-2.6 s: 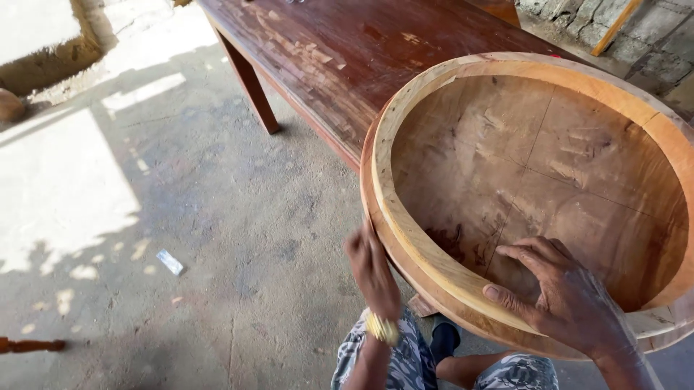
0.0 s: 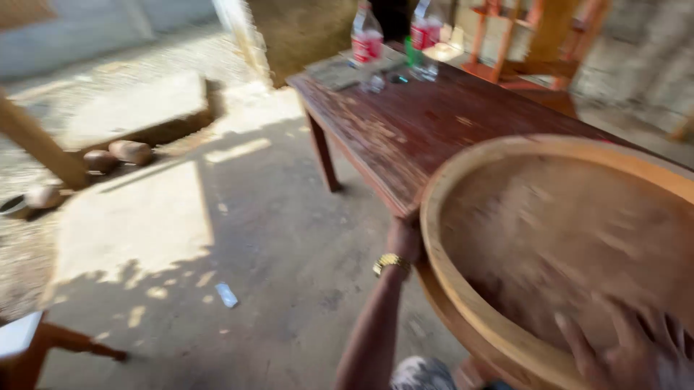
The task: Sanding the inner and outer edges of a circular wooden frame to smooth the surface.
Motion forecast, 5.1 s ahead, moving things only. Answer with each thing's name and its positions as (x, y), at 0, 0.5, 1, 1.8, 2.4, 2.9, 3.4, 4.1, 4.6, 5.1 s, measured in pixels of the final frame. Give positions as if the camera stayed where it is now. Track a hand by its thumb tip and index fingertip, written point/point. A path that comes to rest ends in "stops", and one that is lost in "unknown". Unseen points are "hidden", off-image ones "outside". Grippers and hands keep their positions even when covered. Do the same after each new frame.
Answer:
round wooden frame with base: (580, 276) (583, 289) (579, 261) (564, 259) (553, 252) (557, 252) (569, 256) (567, 258) (565, 258) (579, 262)
small brown sandpaper piece: hidden hidden (408, 259) (402, 266) (398, 257) (397, 245) (400, 236) (405, 237) (396, 245) (399, 229)
left hand: (419, 221)/(423, 202) (412, 280)/(407, 253) (412, 274)/(403, 251) (403, 274)/(398, 255) (400, 268)/(391, 248) (396, 256)/(394, 242) (403, 252)/(401, 239) (404, 246)/(403, 237) (396, 251)/(397, 239) (395, 234)/(407, 238)

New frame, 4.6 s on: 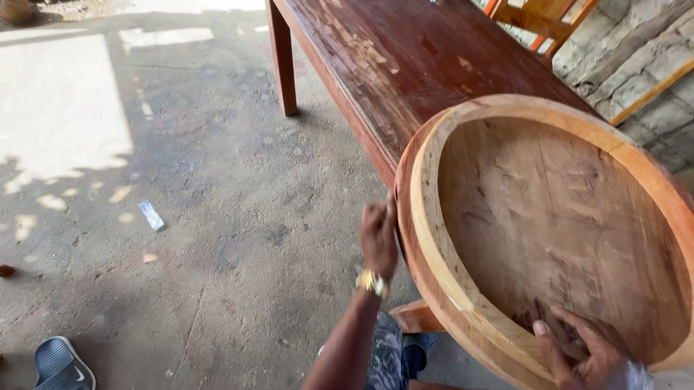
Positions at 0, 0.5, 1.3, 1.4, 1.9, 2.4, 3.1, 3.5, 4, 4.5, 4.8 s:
small brown sandpaper piece: (393, 202) (395, 183) (366, 239) (372, 215) (406, 232) (415, 266) (393, 260) (389, 257) (386, 257) (361, 255) (385, 252)
left hand: (393, 208)/(394, 195) (391, 188)/(400, 194) (368, 241)/(372, 230) (372, 225)/(370, 206) (414, 259)/(406, 230) (411, 288)/(407, 262) (396, 270)/(392, 263) (415, 268)/(406, 256) (412, 267)/(408, 254) (388, 261)/(388, 260) (412, 263)/(409, 262)
right hand: (538, 327)/(558, 314) (543, 336)/(559, 327) (646, 351)/(649, 333) (614, 340)/(622, 315) (512, 347)/(536, 299) (512, 346)/(537, 303) stops

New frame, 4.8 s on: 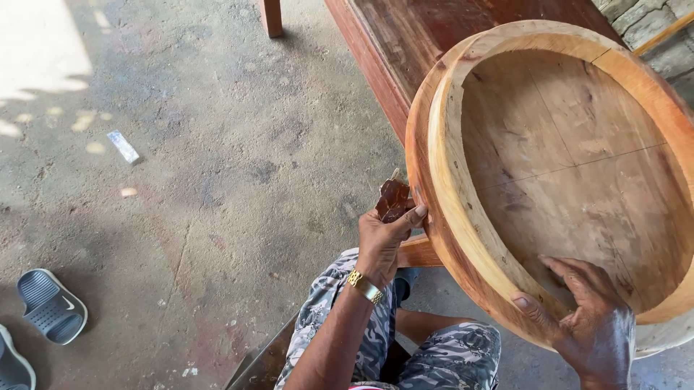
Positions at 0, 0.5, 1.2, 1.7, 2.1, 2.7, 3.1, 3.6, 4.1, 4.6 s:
small brown sandpaper piece: (393, 197) (402, 194) (389, 202) (396, 199) (386, 199) (406, 199) (378, 195) (385, 193) (368, 196) (387, 189)
left hand: (421, 209)/(417, 208) (414, 210)/(409, 204) (419, 221)/(416, 213) (405, 214)/(402, 213) (421, 217)/(415, 215) (420, 218)/(415, 215) (412, 209)/(407, 209) (417, 211)/(414, 209) (394, 208)/(393, 212) (420, 205)/(418, 207)

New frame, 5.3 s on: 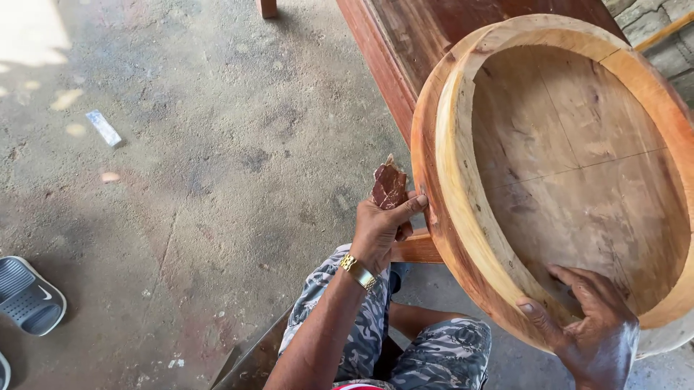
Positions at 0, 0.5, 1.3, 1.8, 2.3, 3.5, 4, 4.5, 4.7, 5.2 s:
round wooden frame with base: (575, 186) (574, 185) (572, 184) (572, 186) (572, 183) (574, 184) (585, 193) stops
small brown sandpaper piece: (387, 185) (389, 182) (389, 185) (382, 191) (388, 190) (402, 187) (368, 184) (432, 175) (426, 112) (441, 108)
left hand: (424, 198)/(418, 201) (424, 199)/(419, 197) (427, 204)/(420, 203) (416, 211)/(412, 211) (426, 212)/(418, 210) (428, 213)/(421, 216) (378, 193)/(384, 189) (431, 192)/(428, 160) (425, 125)/(419, 103) (437, 129)/(435, 100)

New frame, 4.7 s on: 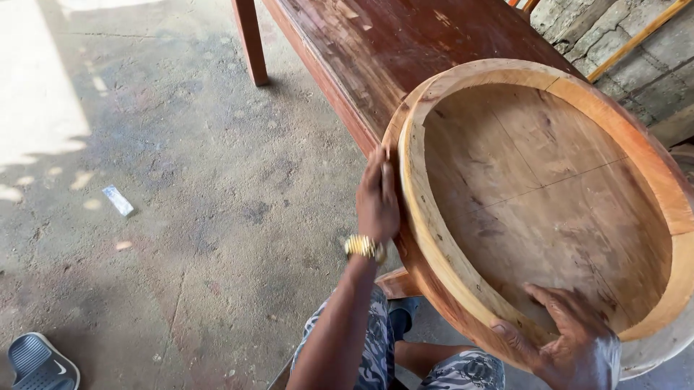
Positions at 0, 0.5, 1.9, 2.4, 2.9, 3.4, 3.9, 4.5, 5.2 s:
round wooden frame with base: (542, 214) (544, 212) (532, 216) (537, 227) (529, 221) (532, 225) (529, 223) (538, 213) (529, 229)
small brown sandpaper piece: (387, 155) (398, 151) (373, 148) (378, 174) (366, 222) (374, 140) (383, 117) (371, 136) hidden
left hand: (386, 167)/(380, 148) (396, 169)/(392, 144) (368, 165)/(365, 142) (374, 192)/(373, 162) (367, 231)/(361, 203) (370, 159)/(373, 134) (373, 138)/(383, 113) (368, 155)/(366, 138) (379, 252)/(373, 219)
right hand: (498, 324)/(532, 287) (501, 328)/(533, 291) (516, 331)/(536, 324) (522, 341)/(539, 338) (512, 330)/(535, 327) (514, 329)/(537, 329) (516, 328)/(540, 326) (527, 317)/(545, 317) (522, 328)/(542, 328)

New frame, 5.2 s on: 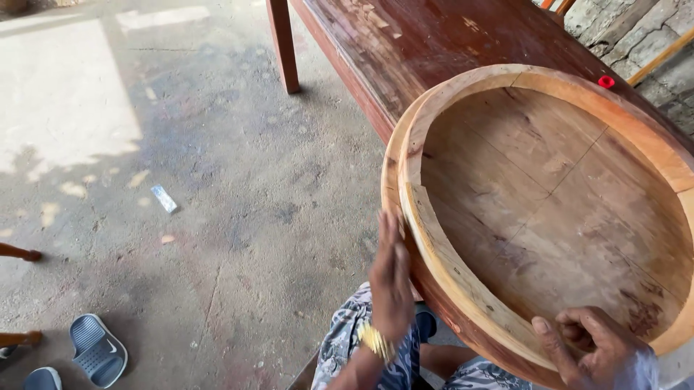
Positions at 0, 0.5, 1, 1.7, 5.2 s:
small brown sandpaper piece: hidden hidden (373, 247) (396, 214) (405, 233)
left hand: (400, 240)/(395, 210) (393, 140)/(392, 132) (388, 258)/(366, 234) (398, 230)/(387, 198) (404, 233)/(396, 203)
right hand: (540, 322)/(562, 324) (581, 312)/(611, 316) (667, 337)/(674, 337) (632, 286)/(659, 286) unknown

